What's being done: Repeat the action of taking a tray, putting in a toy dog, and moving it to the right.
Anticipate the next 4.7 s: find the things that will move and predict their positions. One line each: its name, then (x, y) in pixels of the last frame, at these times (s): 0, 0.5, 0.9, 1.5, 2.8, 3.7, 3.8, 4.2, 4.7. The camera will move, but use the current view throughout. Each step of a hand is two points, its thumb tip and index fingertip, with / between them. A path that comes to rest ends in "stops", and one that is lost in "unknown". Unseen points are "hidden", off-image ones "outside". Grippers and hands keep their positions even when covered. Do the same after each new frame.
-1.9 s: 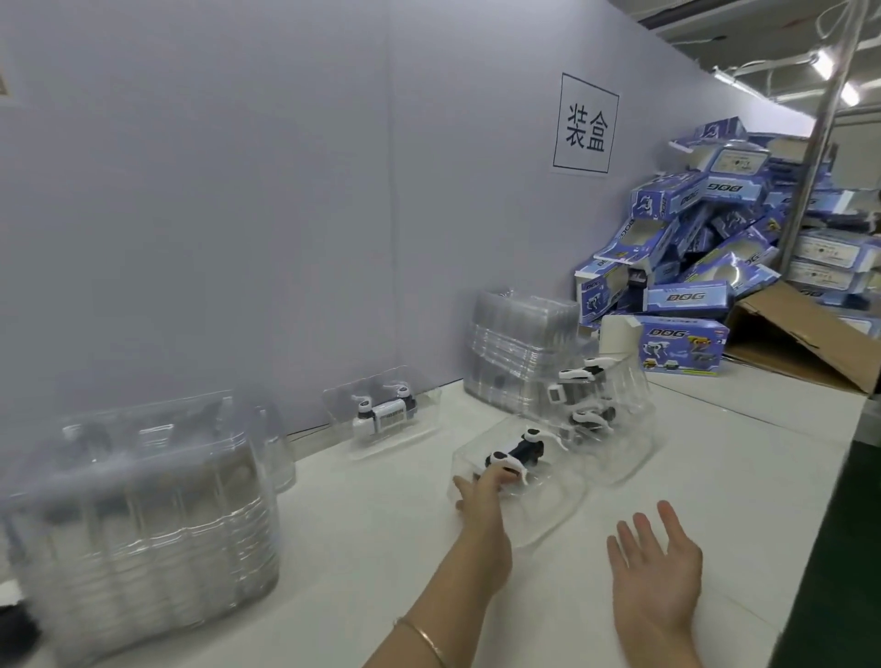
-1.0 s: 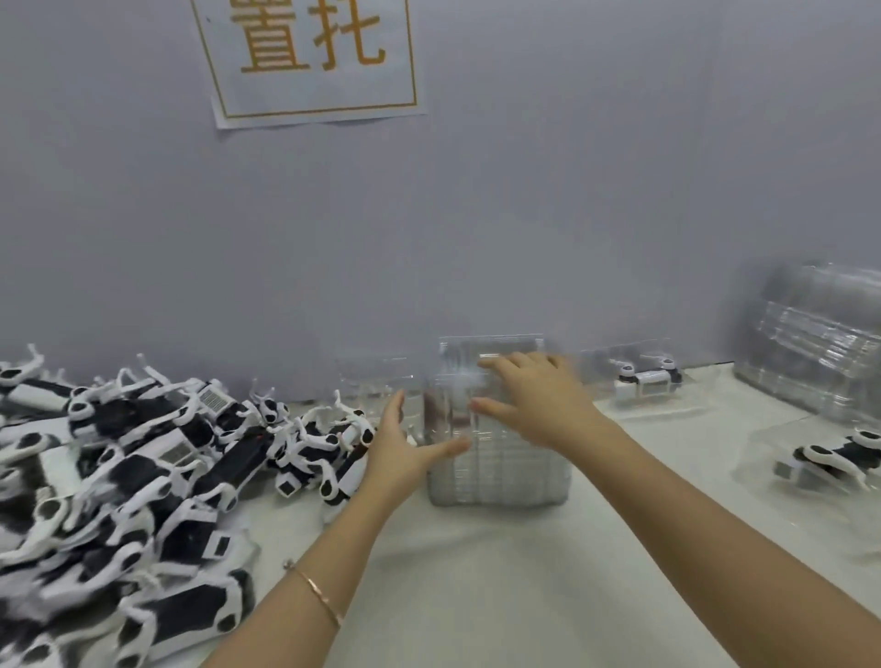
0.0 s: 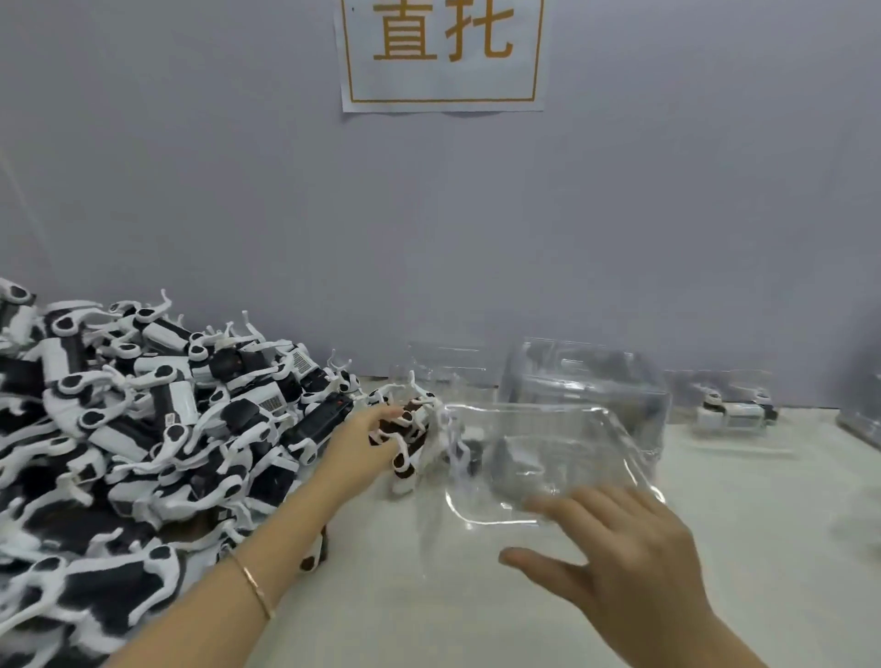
clear plastic tray: (544, 466) (472, 586) (479, 592) (479, 592) (449, 555) (465, 595) stops
black and white toy dog: (407, 438) (418, 449) (405, 411) (474, 465) (453, 475) (456, 544) (454, 546) (459, 553) (466, 566)
left hand: (398, 441)/(409, 412) (421, 461)/(391, 457) (392, 413)/(386, 426) (441, 413)/(463, 479) (428, 595)/(374, 478) (428, 626)/(407, 527) (425, 627)/(405, 534) (426, 630)/(396, 548) (410, 533)/(377, 494)
right hand: (504, 542)/(531, 511) (426, 615)/(448, 583) (499, 536)/(495, 500) (489, 477)/(482, 421) (449, 487)/(439, 430) (460, 552)/(435, 508) (459, 554)/(435, 510) (473, 553)/(440, 514) (510, 497)/(523, 445)

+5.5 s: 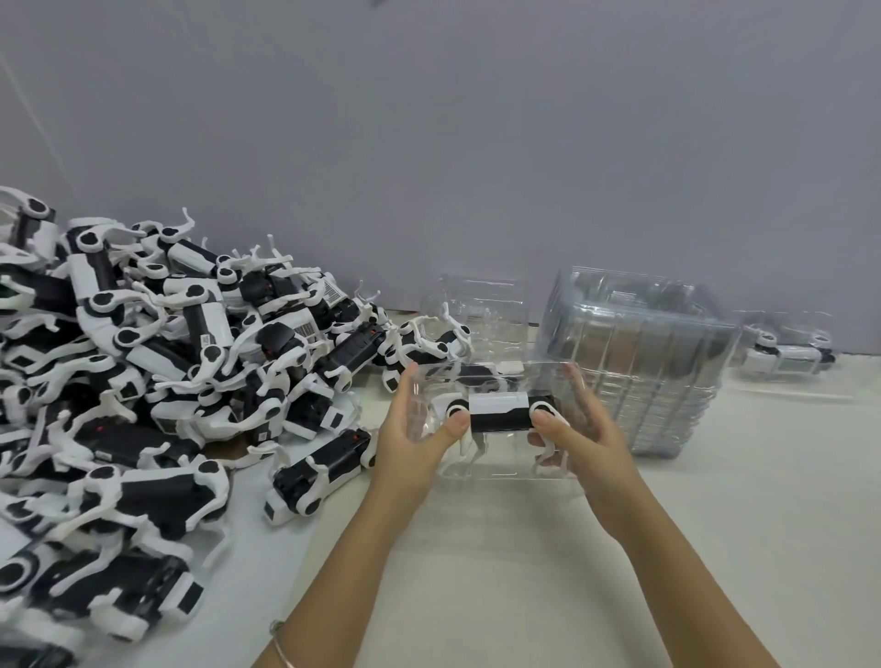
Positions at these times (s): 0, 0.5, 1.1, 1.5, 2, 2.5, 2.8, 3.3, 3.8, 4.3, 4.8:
clear plastic tray: (496, 420) (534, 410) (514, 433) (494, 435) (493, 442) (628, 534) (776, 543) outside outside stops
black and white toy dog: (500, 413) (503, 413) (514, 423) (500, 427) (495, 431) (619, 510) (778, 518) outside outside stops
left hand: (468, 415)/(422, 358) (532, 439)/(504, 360) (480, 465)/(502, 387) (453, 378)/(443, 348) (476, 427)/(416, 367) (574, 474)/(513, 424) (776, 535)/(681, 450) outside/(812, 449) outside (621, 370)/(555, 322) (624, 389)/(540, 322)
right hand: (531, 420)/(563, 356) (505, 432)/(464, 440) (537, 428)/(479, 437) (542, 436)/(559, 397) (530, 433)/(559, 379) (743, 484)/(742, 440) outside outside outside (790, 425)/(817, 391) (622, 369)/(639, 301)

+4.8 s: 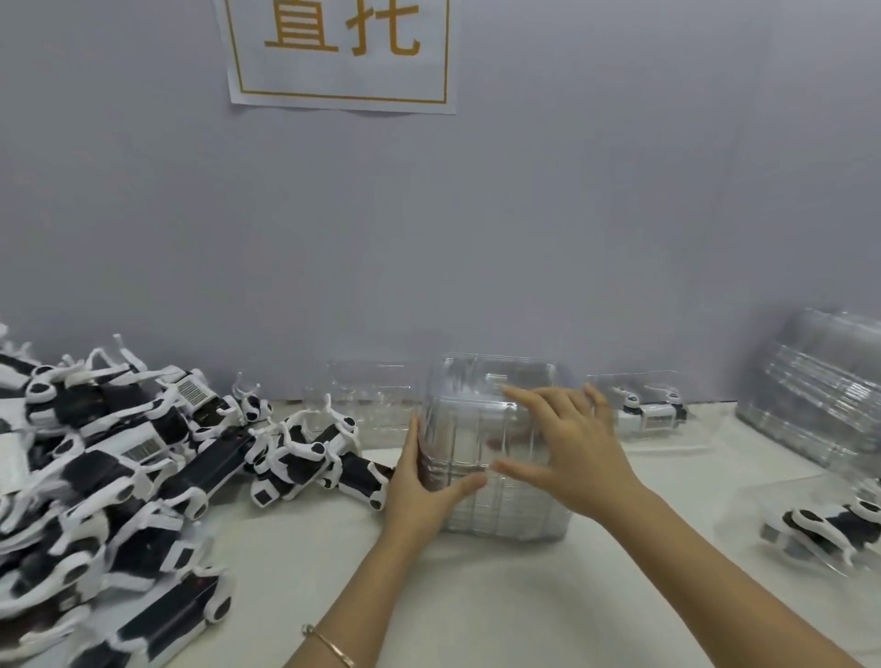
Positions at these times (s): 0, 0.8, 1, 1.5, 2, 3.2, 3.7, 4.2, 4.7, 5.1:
stack of clear plastic trays: (496, 449) (497, 483) (491, 479) (474, 504) (457, 510) (519, 460) (508, 444) (510, 442) (502, 452) (502, 452)
clear plastic tray: hidden hidden hidden hidden hidden (514, 392) (506, 384) (508, 215) (412, 655) outside
black and white toy dog: (361, 478) (361, 478) (361, 478) (361, 478) (361, 478) (361, 478) (361, 478) (361, 478) (361, 478) (382, 474)
left hand: (495, 480)/(419, 410) (401, 459)/(428, 498) (402, 449)/(400, 449) (503, 501)/(366, 455) (497, 506)/(334, 442) (539, 479)/(435, 413) (519, 460)/(419, 409) (518, 462)/(429, 412) (319, 509)/(331, 475) (394, 489)/(387, 484)
right hand: (490, 459)/(504, 385) (557, 433)/(592, 392) (599, 436)/(600, 442) (542, 496)/(574, 437) (508, 476)/(543, 407) (487, 423)/(489, 402) (476, 411)/(481, 390) (522, 181)/(540, 168) outside outside

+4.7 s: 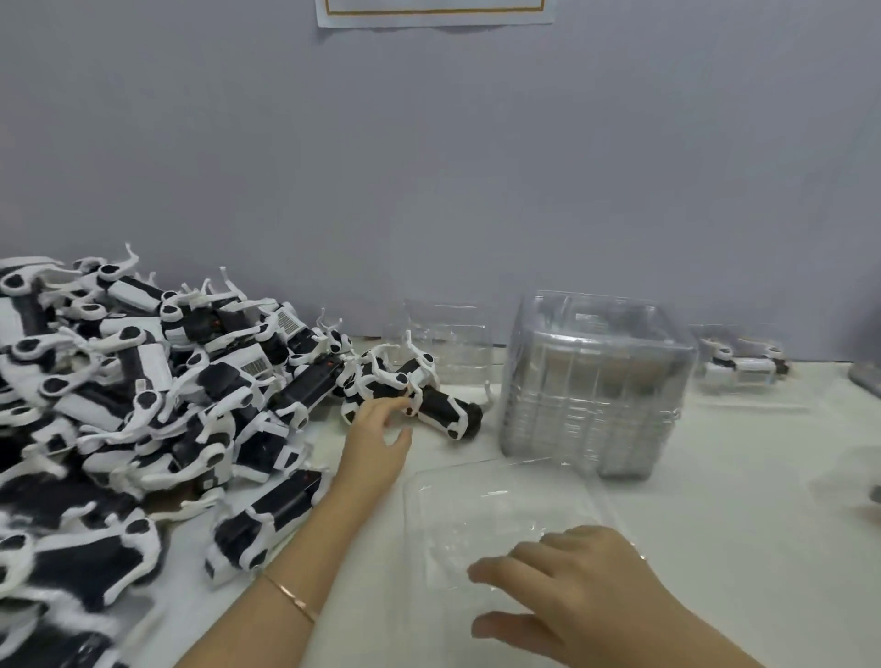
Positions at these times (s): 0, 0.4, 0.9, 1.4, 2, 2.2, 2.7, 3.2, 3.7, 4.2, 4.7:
clear plastic tray: (509, 551) (483, 563) (493, 606) (493, 606) outside outside (472, 586) (493, 577) (494, 570) (496, 549) (501, 488)
black and white toy dog: (446, 410) (458, 406) (468, 348) (525, 487) (585, 465) (587, 458) (531, 473) (486, 513) (482, 536) (493, 528) (491, 499)
left hand: (403, 431)/(414, 402) (472, 420)/(465, 415) (423, 312)/(438, 322) (487, 547)/(508, 489) outside/(482, 606) outside/(459, 648) (454, 602)/(417, 466) (472, 603)/(418, 476) (475, 598)/(410, 472) (462, 488)/(433, 497) (465, 479)/(418, 400)
right hand: (475, 604)/(487, 576) (455, 618)/(455, 567) (483, 418)/(513, 348) (511, 440)/(481, 463) (579, 444)/(566, 442) (580, 439)/(568, 431) (530, 461)/(535, 422) (479, 516)/(463, 471) (471, 505)/(473, 475) (524, 512)/(547, 477) (541, 488)/(571, 420)

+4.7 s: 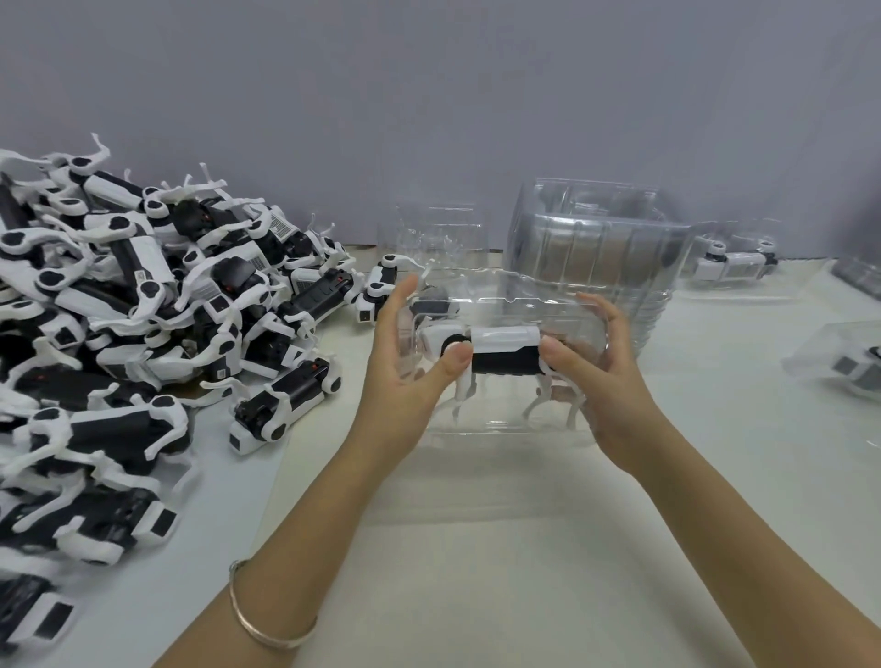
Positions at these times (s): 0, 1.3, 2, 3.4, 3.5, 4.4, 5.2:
clear plastic tray: (502, 355) (519, 304) (507, 315) outside outside (822, 324) (822, 324)
black and white toy dog: (496, 353) (501, 320) (499, 328) outside outside (839, 365) (839, 365)
clear plastic tray: hidden hidden hidden hidden hidden (599, 206) (633, 56)
left hand: (470, 343)/(423, 271) (517, 326)/(499, 299) (465, 326)/(416, 281) (853, 327)/(751, 338) (847, 326)/(757, 334) (590, 284)/(526, 239) (580, 282)/(517, 233)
right hand: (540, 349)/(569, 296) (528, 322)/(460, 357) (535, 316)/(562, 253) outside outside (561, 249)/(581, 218) (635, 66)/(665, 86)

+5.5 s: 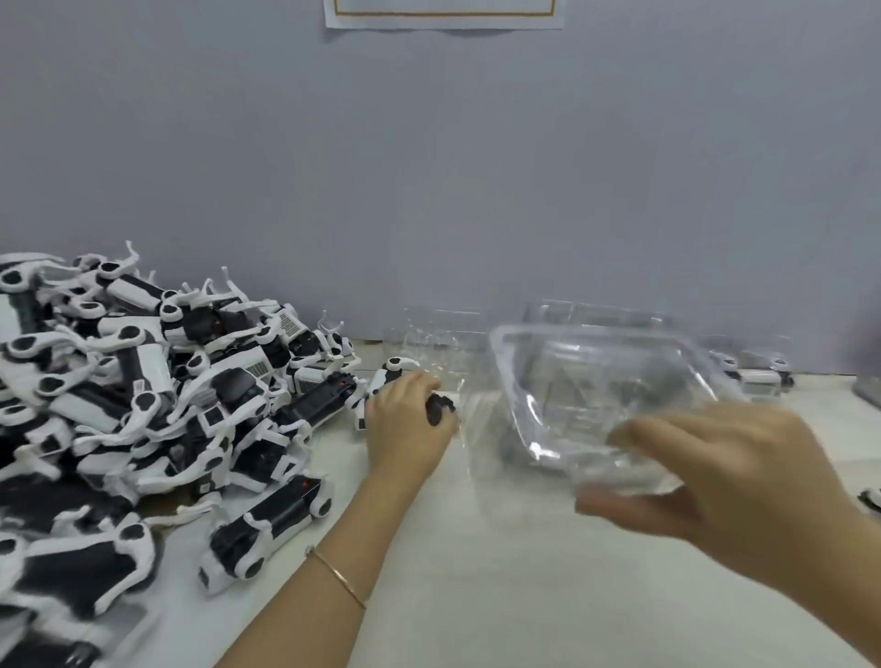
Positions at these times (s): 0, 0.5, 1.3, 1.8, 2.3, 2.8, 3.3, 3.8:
clear plastic tray: (613, 406) (501, 579) (434, 572) (437, 583) (437, 583) (527, 544) (509, 581) (507, 568)
black and white toy dog: (429, 406) (407, 384) (611, 440) (577, 457) (558, 462) (518, 487) (490, 524) (497, 531)
left hand: (448, 409)/(438, 385) (425, 425)/(376, 418) outside/(433, 565) (353, 649)/(390, 540) (521, 560)/(493, 468) (497, 582)/(440, 470) (451, 497)/(435, 456) (444, 517)/(432, 450)
right hand: (579, 488)/(625, 457) (498, 489)/(493, 441) (597, 408)/(605, 412) (569, 437)/(577, 398) (549, 457)/(553, 417) (522, 485)/(504, 462) (481, 519)/(470, 493) (496, 526)/(472, 498)

